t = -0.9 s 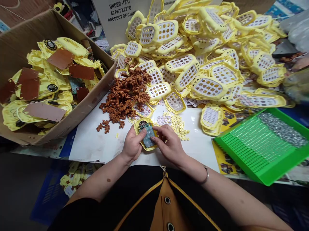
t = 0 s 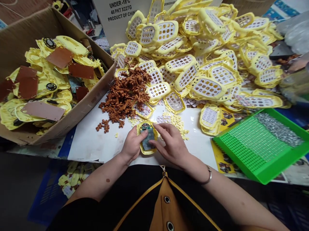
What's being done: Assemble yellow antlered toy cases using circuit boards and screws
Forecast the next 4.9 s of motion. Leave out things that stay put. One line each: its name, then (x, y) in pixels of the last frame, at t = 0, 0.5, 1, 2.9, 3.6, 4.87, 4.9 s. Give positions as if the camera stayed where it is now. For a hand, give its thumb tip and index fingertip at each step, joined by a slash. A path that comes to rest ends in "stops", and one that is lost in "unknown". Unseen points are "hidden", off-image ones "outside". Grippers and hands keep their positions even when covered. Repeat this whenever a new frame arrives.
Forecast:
yellow toy back shell with circuit board: (147, 137) (149, 139) (151, 139) (203, 154) (222, 157) (220, 162) (220, 162)
left hand: (150, 129)/(148, 125) (156, 138)/(152, 128) (158, 138)/(154, 130) (214, 160)/(206, 147) (237, 163)/(225, 150) (236, 167)/(225, 156) (236, 167)/(225, 156)
right hand: (151, 140)/(150, 125) (152, 144)/(151, 129) (153, 144)/(154, 129) outside outside outside outside

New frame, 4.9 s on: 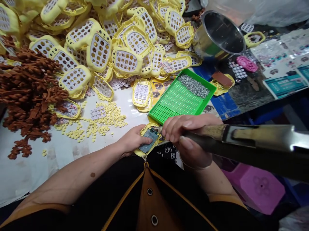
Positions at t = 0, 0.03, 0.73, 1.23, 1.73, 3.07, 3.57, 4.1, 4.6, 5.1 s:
yellow toy back shell with circuit board: (149, 141) (149, 141) (148, 140) (148, 140) (148, 140) (140, 129) (140, 129) (141, 129) (141, 130) (103, 154)
electric screwdriver: (241, 145) (241, 145) (235, 152) (230, 156) (231, 153) hidden (232, 179) (227, 171) hidden (147, 190)
left hand: (157, 141)/(154, 133) (157, 141)/(154, 132) (156, 142)/(153, 133) (155, 142)/(154, 132) (155, 142)/(153, 133) (149, 129)/(141, 120) (147, 128)/(141, 120) (149, 129)/(142, 120) (148, 131)/(142, 122) (106, 157)/(108, 141)
right hand: (178, 139)/(186, 130) (177, 139)/(184, 130) (173, 142)/(184, 131) (170, 144)/(177, 136) (170, 142)/(175, 133) unknown

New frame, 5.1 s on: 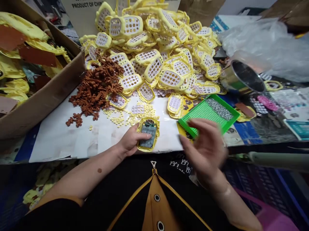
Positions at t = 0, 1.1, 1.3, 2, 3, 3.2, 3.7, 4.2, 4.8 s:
yellow toy back shell with circuit board: (148, 134) (95, 121) (99, 123) (123, 139) stops
brown plastic antler piece: hidden (121, 84) (116, 105) (137, 133) (134, 116) (129, 122) (130, 119) (131, 120) (136, 120)
left hand: (153, 135)/(152, 126) (98, 119)/(100, 114) (103, 123)/(105, 116) (115, 145)/(132, 133) (129, 140)/(129, 131) stops
right hand: (166, 133)/(175, 115) (125, 73)/(126, 82) (117, 94)/(121, 103) (129, 127)/(128, 131) (135, 124)/(136, 112) (133, 127)/(133, 116) (133, 126)/(134, 116) (134, 126)/(135, 120) (136, 127)/(135, 129)

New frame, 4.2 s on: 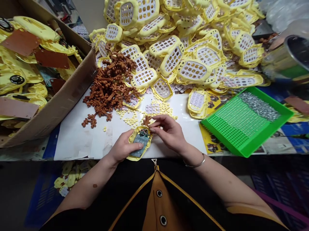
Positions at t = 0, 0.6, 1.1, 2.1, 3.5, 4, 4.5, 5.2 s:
yellow toy back shell with circuit board: (140, 143) (140, 144) (139, 146) (142, 147) (153, 129) (144, 133) (137, 133) (141, 142)
brown plastic antler piece: (147, 122) (152, 122) (149, 124) (153, 130) (157, 103) (146, 109) (133, 111) (137, 121)
yellow toy front shell with keypad: (196, 100) (196, 100) (196, 100) (196, 100) (168, 130) (164, 131) (161, 125) (165, 128)
left hand: (145, 145)/(144, 135) (146, 146)/(146, 135) (145, 148)/(145, 139) (148, 153)/(148, 145) (158, 129)/(159, 119) (150, 133)/(153, 125) (131, 113)/(140, 115) (137, 127)/(142, 124)
right hand: (150, 129)/(151, 122) (152, 130)/(151, 132) (150, 132)/(150, 132) (150, 134)/(150, 133) (187, 145)/(180, 130) (178, 138)/(159, 127) (167, 131)/(157, 122) (172, 133)/(162, 125)

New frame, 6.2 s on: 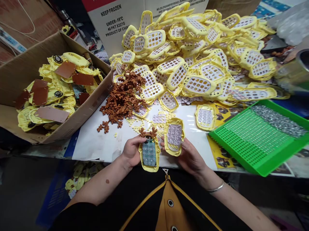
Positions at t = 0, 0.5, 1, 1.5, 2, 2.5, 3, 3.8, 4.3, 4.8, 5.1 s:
yellow toy back shell with circuit board: (149, 153) (144, 139) (146, 135) (153, 133) (156, 141) (156, 141) (160, 146) (169, 150) (174, 152) (175, 155) (172, 150)
brown plastic antler piece: (148, 133) (143, 121) (148, 115) (157, 118) (156, 121) (152, 126) (155, 135) (171, 144) hidden hidden hidden
yellow toy front shell with keypad: (174, 136) (169, 135) (153, 133) (158, 134) (161, 142) (160, 139) (165, 144) (171, 147) (175, 149) (175, 152) (171, 146)
left hand: (146, 140)/(153, 137) (135, 126)/(152, 130) (150, 126)/(146, 118) (159, 133)/(153, 118) (157, 130)/(156, 122) (160, 136)/(153, 128) (164, 146)/(160, 135) (168, 156)/(170, 141) (171, 158)/(178, 147) (168, 155)/(174, 150) (163, 152)/(167, 143)
right hand: (178, 142)/(170, 135) (174, 140)/(165, 131) (150, 143)/(152, 128) (154, 147)/(155, 129) (161, 155)/(149, 141) (158, 149)/(159, 150) (161, 152)/(157, 144) (171, 149)/(173, 147) (175, 155)/(175, 143) (177, 157)/(177, 150) (178, 152)/(178, 144)

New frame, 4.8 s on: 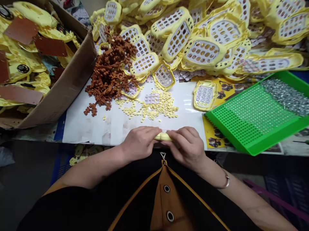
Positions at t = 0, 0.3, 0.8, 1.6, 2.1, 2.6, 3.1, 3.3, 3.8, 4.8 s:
yellow toy back shell with circuit board: (163, 137) (160, 132) (158, 137) (175, 133) (204, 124) (213, 141) (221, 140) (220, 140) (221, 140) (210, 142)
brown plastic antler piece: hidden hidden hidden (173, 108) (210, 99) (221, 115) (230, 120) (229, 120) (231, 120) (219, 122)
yellow toy front shell with keypad: (163, 134) (160, 129) (158, 134) (170, 137) (197, 128) hidden hidden hidden hidden hidden
left hand: (156, 138)/(162, 132) (151, 135)/(156, 126) (152, 138)/(158, 131) (176, 127)/(177, 118) (203, 110)/(207, 116) (223, 135)/(222, 130) (236, 142)/(228, 133) (234, 140)/(226, 131) (238, 142)/(227, 133) (226, 145)/(215, 134)
right hand: (165, 139)/(165, 133) (166, 135)/(167, 126) (161, 136)/(161, 131) (187, 152)/(189, 150) (201, 144)/(204, 144) unknown

